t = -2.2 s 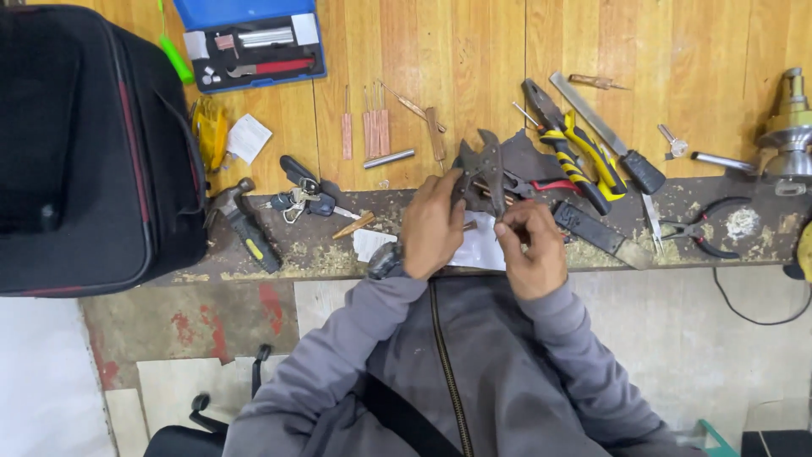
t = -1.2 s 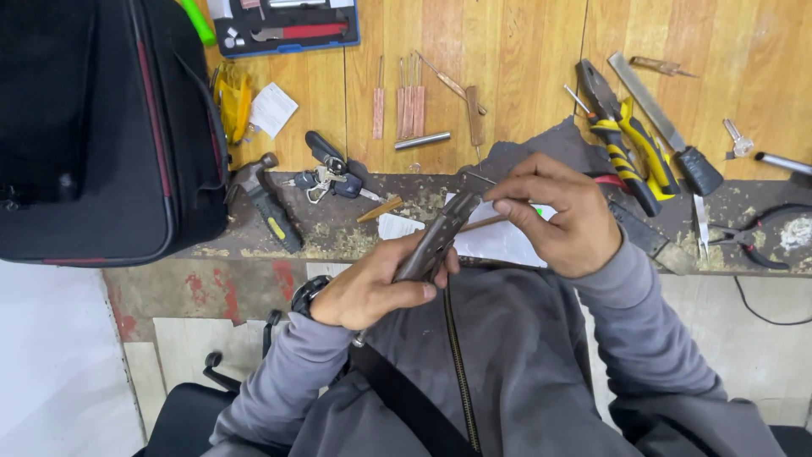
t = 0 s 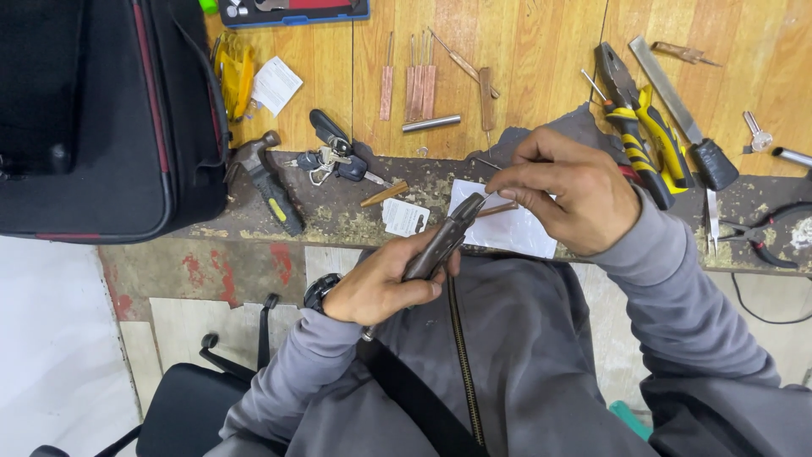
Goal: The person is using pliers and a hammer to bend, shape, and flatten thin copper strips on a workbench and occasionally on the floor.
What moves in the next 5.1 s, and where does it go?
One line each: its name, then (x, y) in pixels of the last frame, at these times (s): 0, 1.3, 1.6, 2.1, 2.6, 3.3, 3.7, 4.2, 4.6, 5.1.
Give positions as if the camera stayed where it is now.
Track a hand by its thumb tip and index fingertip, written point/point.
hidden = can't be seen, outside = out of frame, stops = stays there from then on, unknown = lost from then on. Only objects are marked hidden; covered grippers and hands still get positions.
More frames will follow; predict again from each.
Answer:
metal locking pliers: (434, 249) (427, 249) (416, 252) (422, 248) (424, 249) (404, 146) (413, 151) (416, 151) (409, 160) (355, 234)
thin metal wire: (492, 193) (493, 186) (484, 192) (493, 169) (486, 171) hidden hidden hidden hidden (360, 105)
left hand: (440, 290)/(457, 274) (432, 286)/(458, 258) (424, 285)/(450, 258) (431, 284)/(452, 261) (432, 284)/(450, 269) (435, 166)/(439, 154) (442, 167)/(448, 158) (444, 169)/(454, 159) (430, 175)/(444, 170) (370, 260)/(394, 245)
right hand: (499, 183)/(491, 184) (496, 180)/(493, 175) (488, 196)/(489, 185) (482, 186)/(482, 174) (478, 187)/(476, 173) (459, 233)/(447, 239) (433, 249)/(429, 258) (426, 258)/(445, 252) (429, 256)/(445, 244) (385, 119)/(385, 109)

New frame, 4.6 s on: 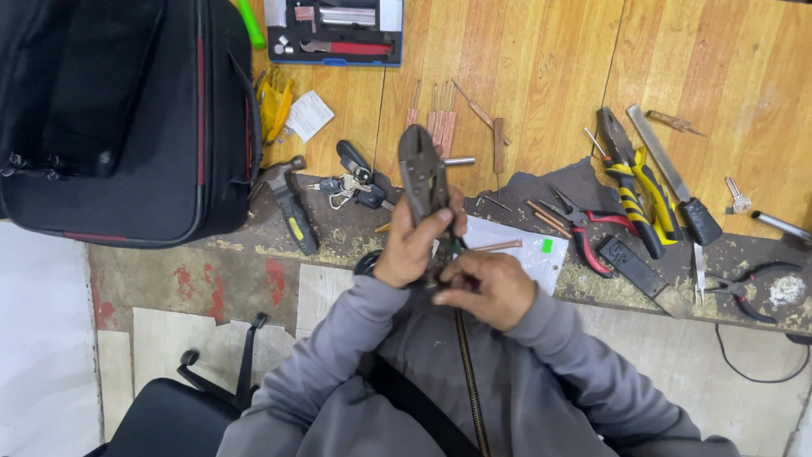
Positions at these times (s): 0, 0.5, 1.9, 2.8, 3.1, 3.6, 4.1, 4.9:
metal locking pliers: (428, 193) (372, 257) (418, 266) (420, 270) (419, 271) (421, 271) (421, 270) (427, 223)
thin metal wire: hidden (383, 140) (453, 223) (456, 228) (454, 227) (458, 228) (460, 229) hidden
left hand: (449, 209)/(461, 205) (386, 281)/(407, 269) (420, 300)/(440, 280) (425, 302)/(446, 248) (425, 303)/(444, 250) (424, 303)/(443, 252) (425, 303)/(447, 252) (443, 234)/(423, 188)
right hand: (438, 283)/(452, 272) (405, 154)/(405, 145) (455, 224)/(454, 220) (461, 222)/(462, 220) (457, 222)/(463, 217) (457, 228)/(461, 223) (463, 234)/(465, 226) (419, 315)/(427, 265)

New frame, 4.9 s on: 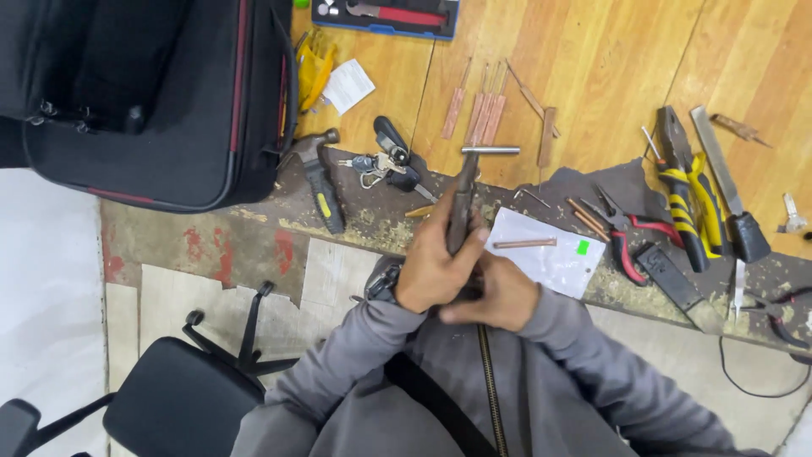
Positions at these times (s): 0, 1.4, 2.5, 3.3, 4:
metal locking pliers: (462, 218) (409, 229) (281, 302) (308, 265) (316, 277)
thin metal wire: hidden hidden (298, 258) (327, 250) (350, 244)
small claw hammer: (321, 183) (321, 183) (310, 187) (371, 236) (387, 240)
left hand: (481, 233)/(464, 182) (445, 209)/(450, 233) (290, 309)/(297, 299) (308, 261)/(311, 288) (328, 264)/(321, 291)
right hand: (444, 312)/(455, 260) (430, 292)/(455, 263) (316, 213)/(344, 182) (399, 252)/(395, 225) (421, 251)/(418, 223)

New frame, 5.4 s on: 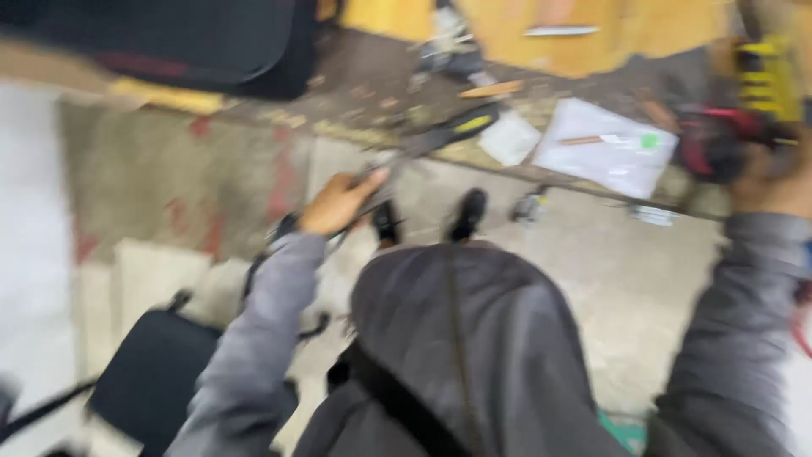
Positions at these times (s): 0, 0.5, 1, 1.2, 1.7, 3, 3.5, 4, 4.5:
metal locking pliers: (368, 193) (364, 200) (332, 232) (367, 233) (353, 188) (369, 168) (347, 183) (358, 170) (363, 178)
thin metal wire: hidden hidden hidden hidden hidden (398, 119) (373, 147) (382, 142) (382, 145)
small claw hammer: (444, 133) (444, 133) (444, 133) (444, 133) (431, 145) (429, 154) (435, 109) (437, 150) (430, 150)
yellow and black combination pliers: (765, 79) (765, 79) (675, 76) (387, 170) (341, 170) (353, 89) (373, 88) stops
left hand: (381, 168)/(360, 219) (376, 178)/(368, 223) (334, 208)/(366, 233) (354, 209)/(380, 223) (364, 189)/(328, 202) (377, 162)/(378, 168) (354, 173)/(350, 203) (359, 164)/(346, 189) (357, 164)/(366, 178)
right hand: (754, 139)/(758, 135) (751, 139)/(796, 122) (641, 106)/(678, 60) (400, 213)/(414, 151) (456, 141)/(449, 119) (408, 170)/(438, 155) (410, 150)/(427, 133) (440, 170)/(451, 164) (433, 168)/(445, 144)

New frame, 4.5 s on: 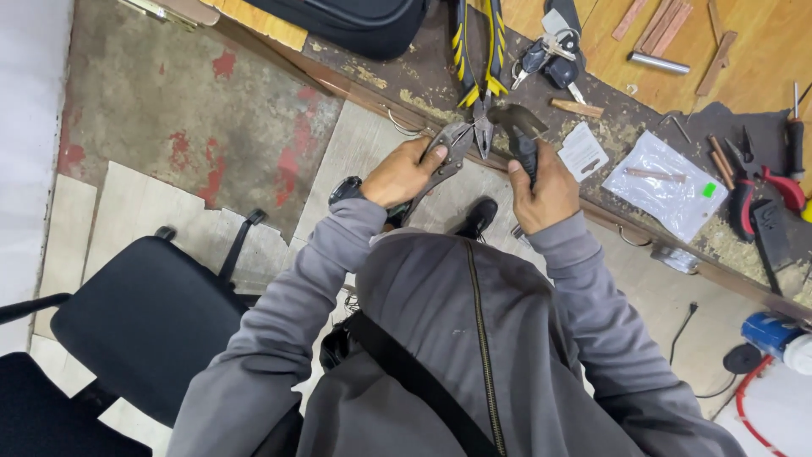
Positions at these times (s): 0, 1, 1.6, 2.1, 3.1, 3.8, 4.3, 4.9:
metal locking pliers: (440, 155) (442, 156) (443, 155) (445, 149) (336, 241) (494, 265) (515, 233) (506, 240)
thin metal wire: (471, 127) (472, 132) (472, 131) (475, 126) (362, 198) (491, 228) (529, 236) (517, 245)
small claw hammer: (524, 143) (553, 140) (554, 132) (515, 142) (496, 103) (544, 322) (545, 267) (529, 263)
left hand: (441, 139)/(442, 156) (446, 144)/(436, 167) (444, 139)/(436, 158) (447, 141)/(436, 160) (343, 219)/(342, 243) (507, 268)/(487, 267) (522, 234)/(512, 235) (509, 242)/(500, 243)
right hand: (515, 162)/(531, 142) (524, 165)/(540, 134) (541, 157)/(545, 145) (514, 156)/(535, 135) (493, 120)/(509, 92) (528, 322)/(531, 325) (536, 269)/(542, 267) (523, 267)/(526, 265)

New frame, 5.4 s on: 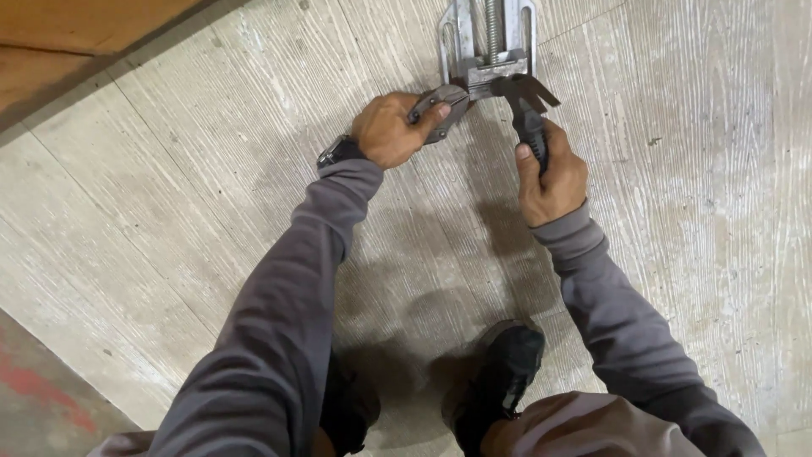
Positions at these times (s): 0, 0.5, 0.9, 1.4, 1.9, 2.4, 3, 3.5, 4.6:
metal locking pliers: (434, 113) (431, 119) (433, 108) (432, 115) (398, 119) (277, 255) outside outside (304, 305)
thin metal wire: (473, 89) hidden hidden hidden (440, 85) (325, 269) outside hidden (305, 279)
small claw hammer: (530, 122) (529, 110) (550, 98) (514, 123) (562, 159) (567, 144) hidden hidden (344, 272)
left hand: (443, 113)/(423, 133) (444, 108)/(424, 132) (443, 103)/(426, 126) (442, 107)/(427, 129) (413, 110)/(403, 137) (288, 268)/(261, 257) outside outside (301, 306)/(311, 316)
right hand: (527, 145)/(534, 128) (537, 135)/(544, 120) (545, 133)/(556, 105) (511, 144)/(533, 128) (558, 177)/(553, 177) (556, 149)/(582, 124) unknown

